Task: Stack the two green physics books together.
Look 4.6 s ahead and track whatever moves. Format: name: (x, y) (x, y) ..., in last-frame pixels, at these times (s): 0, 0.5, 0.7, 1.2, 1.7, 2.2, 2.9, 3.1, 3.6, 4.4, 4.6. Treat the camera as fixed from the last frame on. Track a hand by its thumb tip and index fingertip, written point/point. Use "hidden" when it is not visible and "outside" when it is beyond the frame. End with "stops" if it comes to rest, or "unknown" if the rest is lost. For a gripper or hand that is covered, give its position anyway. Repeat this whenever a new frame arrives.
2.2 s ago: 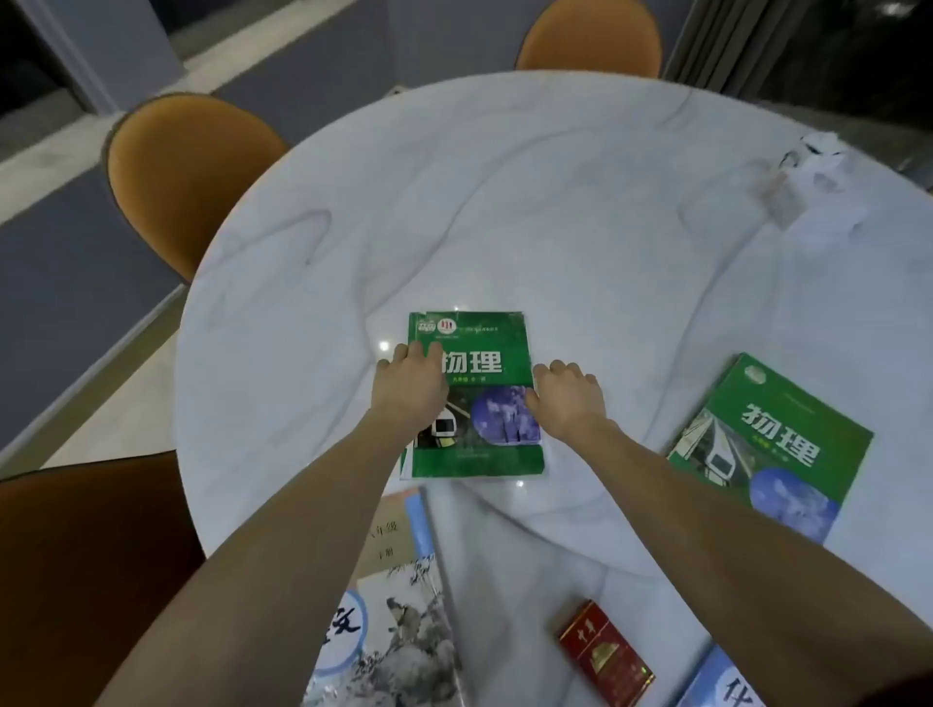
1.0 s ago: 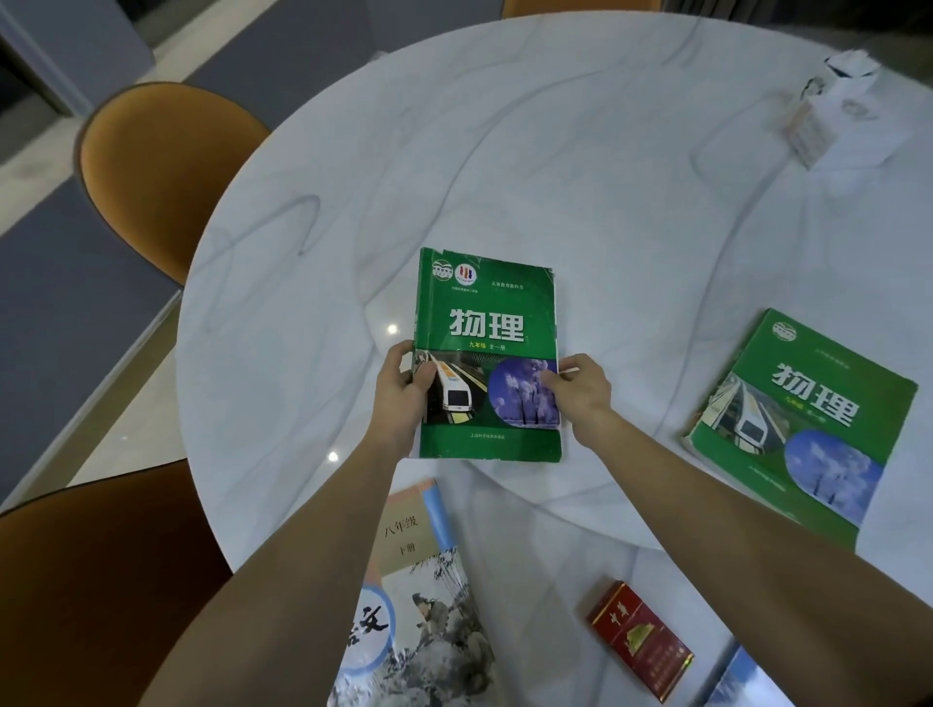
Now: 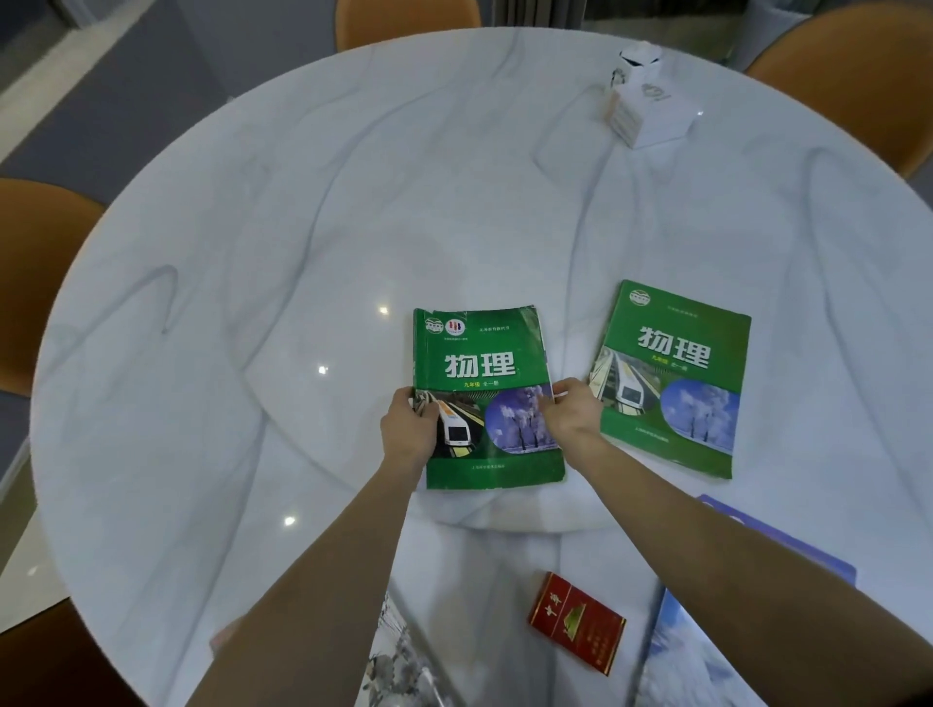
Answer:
light green physics book: (669, 375) (669, 375) (669, 375) (669, 375) (669, 375) (674, 375) (614, 363) (556, 364) (484, 388) stops
left hand: (427, 403)/(420, 393) (445, 393)/(441, 390) (494, 381)/(490, 366) (599, 378)/(603, 351) (625, 368)/(606, 346) (621, 360)/(617, 344) (543, 360)/(533, 340) (484, 368)/(477, 348) (421, 397)/(416, 383) (425, 409)/(413, 408) (426, 409)/(412, 407)
right hand: (544, 399)/(551, 393) (564, 381)/(564, 382) (597, 376)/(600, 372) (709, 389)/(709, 376) (726, 395)/(737, 395) (728, 406)/(739, 399) (670, 386)/(673, 382) (616, 378)/(618, 375) (547, 388)/(547, 384) (552, 397)/(548, 394) (550, 395)/(548, 399)

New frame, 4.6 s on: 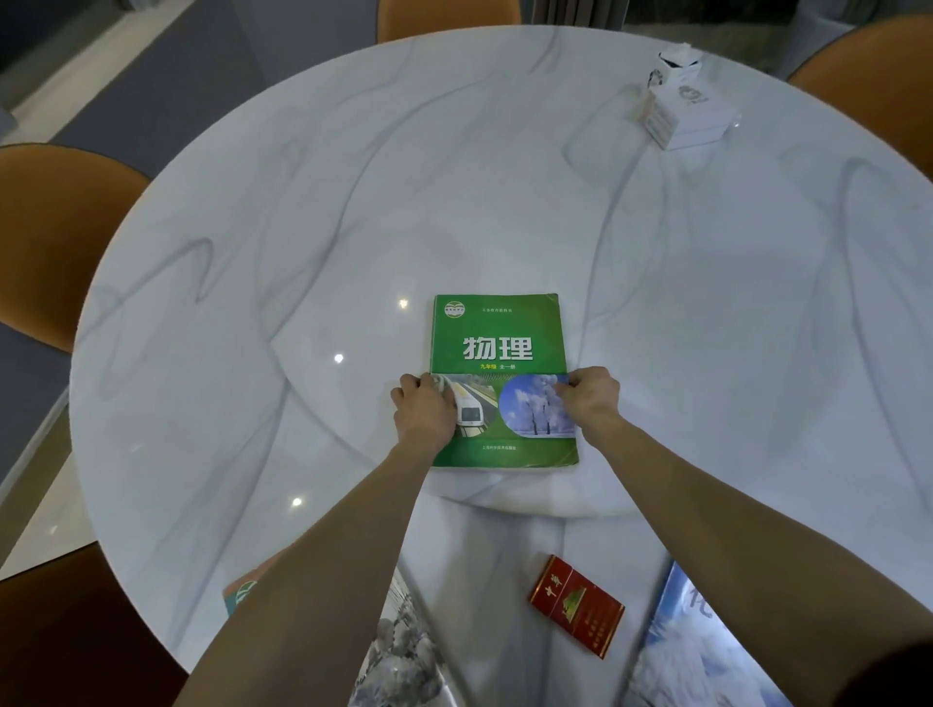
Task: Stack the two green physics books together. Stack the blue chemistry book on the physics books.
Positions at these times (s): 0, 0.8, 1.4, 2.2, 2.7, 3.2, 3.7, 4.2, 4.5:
blue chemistry book: (703, 653) (703, 653) (703, 653) (721, 633) (732, 647) (686, 563) (586, 475) (512, 391) (500, 380)
left hand: (442, 388)/(429, 386) (598, 448)/(589, 427) (698, 601)/(695, 572) (686, 616)/(687, 584) (692, 634)/(711, 592) (627, 555)/(654, 524) (518, 470)/(516, 429) (448, 391)/(444, 367) (435, 378)/(439, 367)
right hand: (565, 384)/(562, 388) (661, 456)/(666, 438) (824, 652)/(829, 636) (816, 704)/(829, 693) outside (793, 627)/(791, 610) (664, 500)/(667, 492) (575, 391)/(578, 384) (556, 375)/(557, 369)

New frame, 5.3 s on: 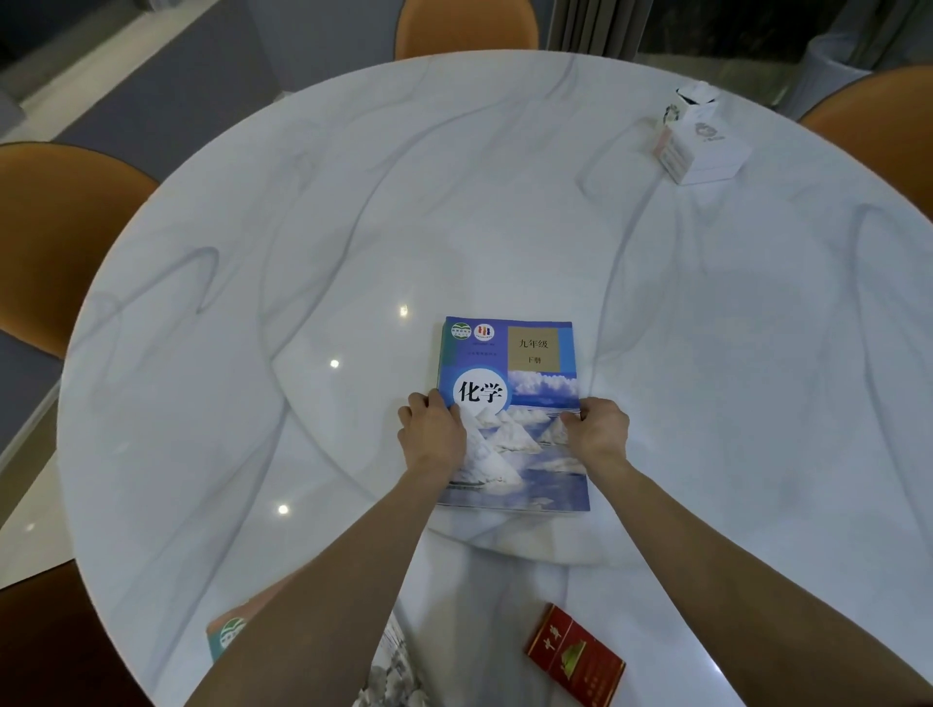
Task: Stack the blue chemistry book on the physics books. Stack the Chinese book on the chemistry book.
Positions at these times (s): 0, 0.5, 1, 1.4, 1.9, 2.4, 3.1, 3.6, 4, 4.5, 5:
Chinese textbook with illustrated cover: (379, 663) (379, 663) (379, 663) (379, 663) (379, 663) outside (328, 668) (427, 537) (495, 439) (509, 409) (515, 407)
left hand: (448, 404)/(434, 400) (426, 428)/(419, 421) (350, 538)/(346, 516) (259, 684)/(258, 649) outside outside (236, 705)/(222, 660) (344, 536)/(344, 501) (421, 424)/(418, 401) (441, 395)/(441, 380) (446, 400)/(441, 396)
right hand: (575, 414)/(573, 421) (546, 415)/(547, 394) (442, 499)/(440, 474) (389, 602)/(389, 575) (394, 678)/(411, 643) (395, 688)/(413, 638) (405, 638)/(411, 645) (506, 532)/(502, 533) (561, 443)/(561, 461) (567, 413)/(563, 425) (574, 408)/(575, 429)

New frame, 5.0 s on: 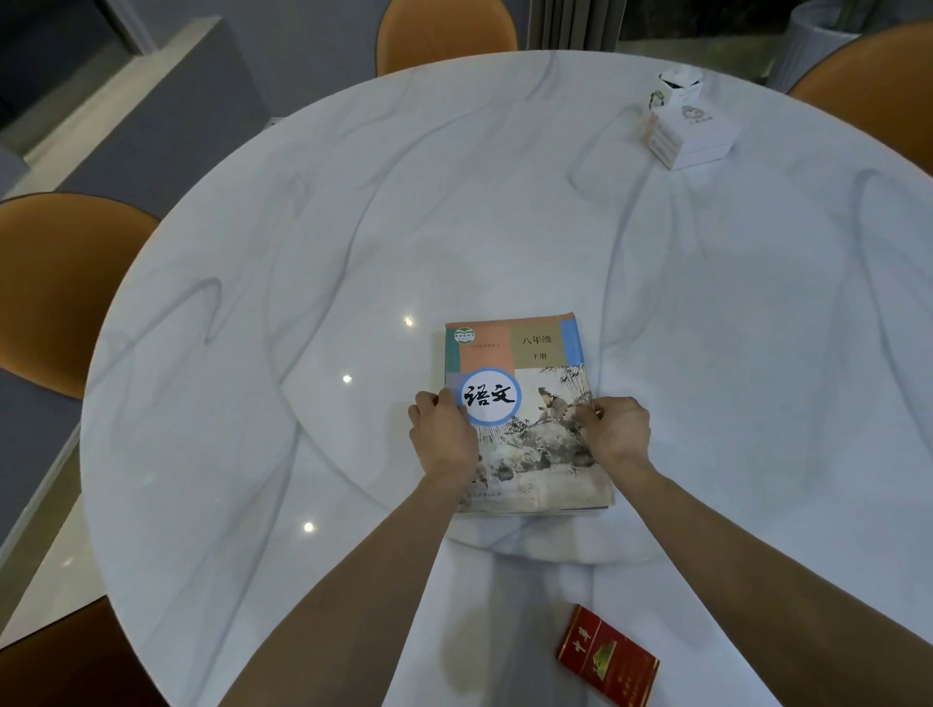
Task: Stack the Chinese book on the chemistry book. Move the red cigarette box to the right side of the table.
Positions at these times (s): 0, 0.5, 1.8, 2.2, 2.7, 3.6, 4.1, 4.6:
red cigarette box: (606, 657) (606, 657) (606, 657) (613, 660) (633, 642) (862, 572) outside (931, 445)
left hand: (454, 408)/(449, 404) (449, 407)/(448, 407) (618, 678)/(554, 600) (652, 706)/(575, 620) (656, 692)/(604, 587) (880, 619)/(855, 509) outside outside/(921, 417)
right hand: (583, 405)/(586, 427) (583, 409)/(594, 432) (612, 638)/(611, 600) (615, 659)/(622, 638) (648, 643)/(643, 620) (915, 582)/(894, 564) outside outside

